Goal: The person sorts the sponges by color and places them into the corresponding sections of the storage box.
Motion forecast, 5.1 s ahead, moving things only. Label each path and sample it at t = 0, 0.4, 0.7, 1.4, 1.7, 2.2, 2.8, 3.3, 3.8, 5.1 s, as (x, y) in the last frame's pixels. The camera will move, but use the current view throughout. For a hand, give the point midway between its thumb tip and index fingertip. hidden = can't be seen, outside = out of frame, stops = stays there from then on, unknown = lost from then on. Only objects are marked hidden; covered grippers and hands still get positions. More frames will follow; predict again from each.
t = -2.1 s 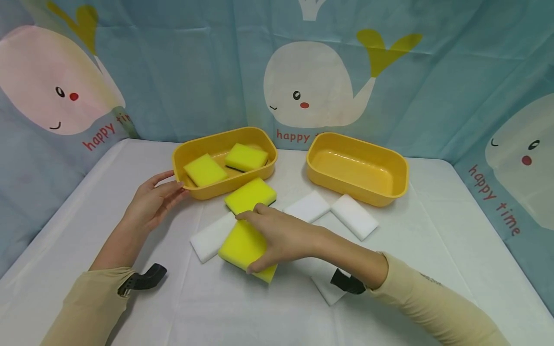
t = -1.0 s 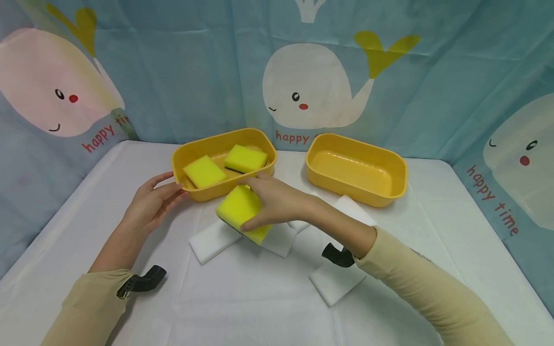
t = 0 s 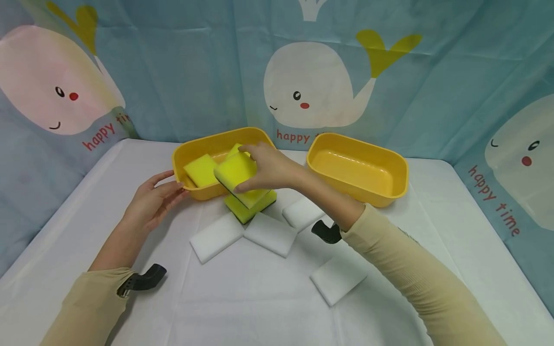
yellow scouring sponge: (241, 179) (246, 166) (249, 159) (248, 150) (248, 147) (246, 145) (246, 145) (247, 154) stops
right hand: (231, 169) (235, 156) (240, 149) (239, 140) (238, 137) (236, 135) (235, 136) (235, 137) (237, 140) (238, 162)

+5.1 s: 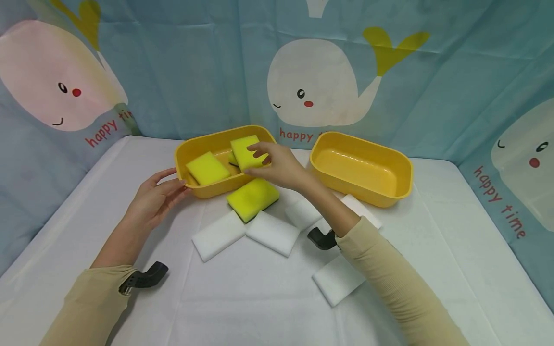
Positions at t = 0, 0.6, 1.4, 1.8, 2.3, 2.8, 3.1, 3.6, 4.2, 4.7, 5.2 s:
yellow scouring sponge: (254, 199) (254, 199) (254, 199) (251, 199) (250, 200) (251, 198) (252, 197) (250, 194) (249, 190) (245, 186) (239, 179)
right hand: (241, 160) (247, 178) (248, 189) (249, 192) (252, 195) (256, 192) (257, 191) (255, 189) (257, 184) (252, 182) (245, 176)

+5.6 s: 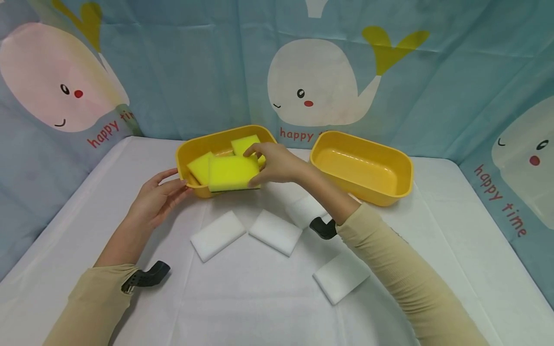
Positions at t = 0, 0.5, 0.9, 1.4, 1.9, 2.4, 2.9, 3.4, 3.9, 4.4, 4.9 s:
yellow scouring sponge: (235, 173) (228, 166) (220, 164) (215, 161) (211, 157) (206, 157) (203, 156) (206, 162) stops
right hand: (240, 170) (233, 165) (227, 162) (220, 158) (217, 154) (210, 154) (206, 156) (209, 156) (217, 153) (222, 158) (228, 165)

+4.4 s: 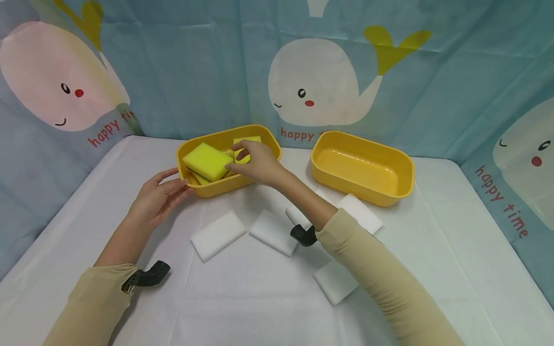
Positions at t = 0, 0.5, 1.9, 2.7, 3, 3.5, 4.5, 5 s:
left hand: (176, 172) (176, 172) (175, 173) (175, 173) (174, 174) (173, 174) (193, 184) (210, 205)
right hand: (223, 158) (229, 165) (292, 172) (334, 171) (349, 169) (371, 165) (406, 162) (416, 163)

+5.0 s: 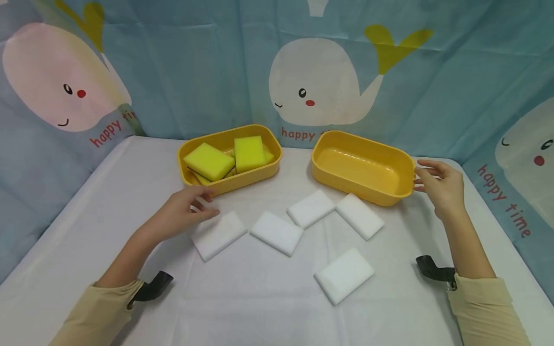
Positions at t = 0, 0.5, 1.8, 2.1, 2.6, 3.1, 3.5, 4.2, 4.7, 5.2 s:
white sponge: (219, 235) (219, 235) (221, 234) (221, 232) (222, 230) (226, 226) (236, 220) (269, 202) (283, 190) (293, 180)
left hand: (211, 205) (221, 220) (224, 230) (224, 229) (224, 225) (228, 222) (236, 216) (269, 201) (283, 188) (292, 176)
right hand: (418, 163) (416, 170) (410, 171) stops

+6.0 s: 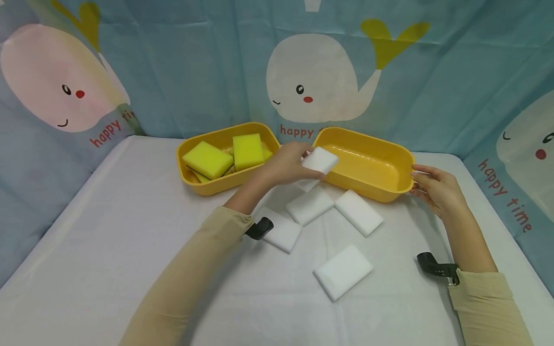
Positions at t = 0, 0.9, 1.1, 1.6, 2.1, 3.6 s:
white sponge: (316, 167) (335, 151) (337, 150) (340, 147) (342, 144) (336, 161)
left hand: (316, 167) (333, 147) (336, 145) (339, 143) (341, 141) (326, 145)

